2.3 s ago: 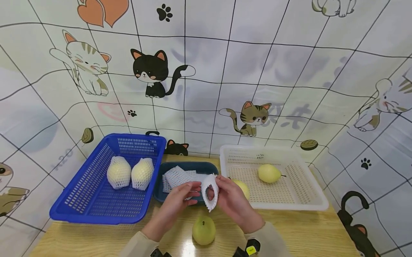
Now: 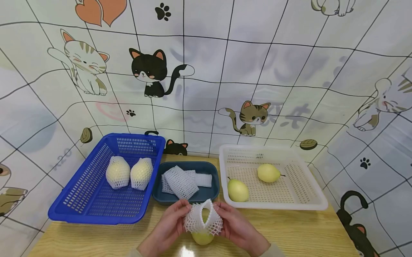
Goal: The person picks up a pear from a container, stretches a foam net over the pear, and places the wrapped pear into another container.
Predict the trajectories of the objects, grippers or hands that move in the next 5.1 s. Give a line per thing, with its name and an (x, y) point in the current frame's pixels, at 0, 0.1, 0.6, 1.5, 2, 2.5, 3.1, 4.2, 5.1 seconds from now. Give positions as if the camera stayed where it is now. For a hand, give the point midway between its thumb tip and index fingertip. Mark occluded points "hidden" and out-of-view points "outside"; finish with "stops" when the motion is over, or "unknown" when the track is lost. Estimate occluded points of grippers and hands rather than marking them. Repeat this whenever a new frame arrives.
white foam net sleeve: (203, 218) (204, 220) (203, 227) (202, 229) (204, 229) (205, 232) (203, 229) (203, 226) (204, 218)
yellow pear: (203, 231) (203, 231) (203, 231) (203, 231) (203, 231) (203, 231) (203, 229) (203, 226) (205, 217)
left hand: (192, 207) (192, 209) (191, 218) (191, 225) (191, 226) (193, 233) (192, 226) (204, 224) (205, 215)
right hand: (215, 208) (215, 210) (214, 217) (214, 218) (216, 222) (218, 226) (219, 225) (208, 225) (210, 216)

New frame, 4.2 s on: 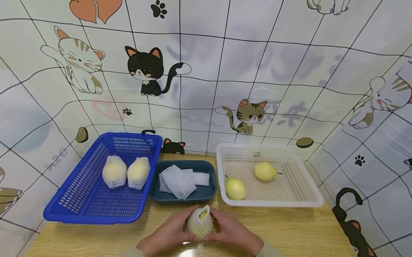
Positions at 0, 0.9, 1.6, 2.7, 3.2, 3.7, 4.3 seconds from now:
white foam net sleeve: (200, 224) (202, 217) (197, 207) (200, 209) (204, 209) (203, 207) (206, 204)
yellow pear: (200, 225) (202, 215) (197, 205) (200, 206) (204, 206) (204, 204) (207, 201)
left hand: (202, 223) (202, 214) (196, 204) (200, 204) (202, 203) (202, 210) (204, 223)
right hand: (206, 224) (207, 214) (208, 219) (217, 200) (209, 198) (208, 198) (211, 193)

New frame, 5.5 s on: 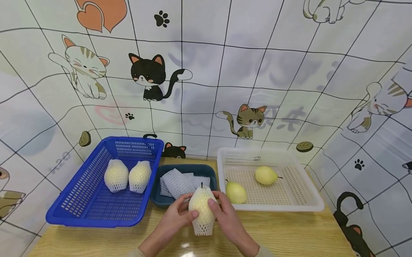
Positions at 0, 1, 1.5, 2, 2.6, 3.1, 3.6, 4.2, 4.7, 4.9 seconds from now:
white foam net sleeve: (203, 210) (185, 200) (141, 174) (127, 191) (133, 200) (130, 202) stops
yellow pear: (203, 206) (185, 196) (140, 172) (128, 188) (133, 197) (130, 200) stops
left hand: (199, 201) (179, 192) (135, 169) (125, 183) (131, 196) (128, 183) (151, 173) (174, 181) (178, 187) (178, 189)
right hand: (212, 196) (231, 186) (239, 182) (240, 183) (238, 184) (242, 184) (250, 182) (255, 180) (251, 176) (247, 174)

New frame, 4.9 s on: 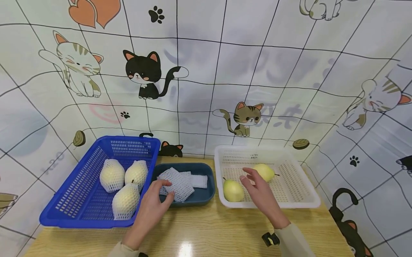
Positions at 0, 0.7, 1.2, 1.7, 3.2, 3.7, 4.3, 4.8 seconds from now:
yellow pear: (233, 191) (233, 191) (233, 191) (235, 189) (214, 209) (204, 225) (200, 228) (198, 227)
right hand: (244, 172) (235, 181) (232, 185) (234, 186) (214, 207) (203, 224) (199, 228) (197, 227)

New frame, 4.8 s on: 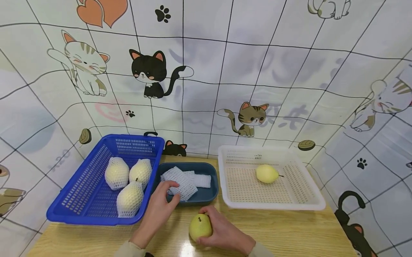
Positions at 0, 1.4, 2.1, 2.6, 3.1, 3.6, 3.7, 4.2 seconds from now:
white foam net sleeve: (180, 183) (184, 188) (188, 176) (186, 174) (188, 182) (197, 194) (197, 196) (201, 201)
left hand: (182, 189) (186, 187) (187, 171) (183, 166) (186, 173) (195, 183) (196, 184) (198, 192)
right hand: (200, 226) (219, 226) (221, 228) (219, 223) (218, 208) (212, 199) (211, 199) (214, 196)

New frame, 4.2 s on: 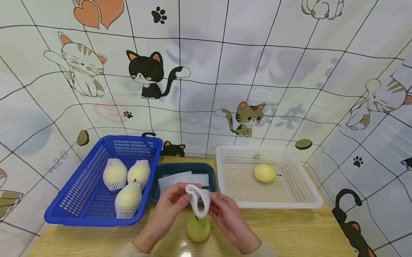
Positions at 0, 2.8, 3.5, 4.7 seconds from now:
white foam net sleeve: (200, 201) (203, 215) (198, 219) (189, 217)
left hand: (197, 192) (190, 195) (192, 206) (178, 206)

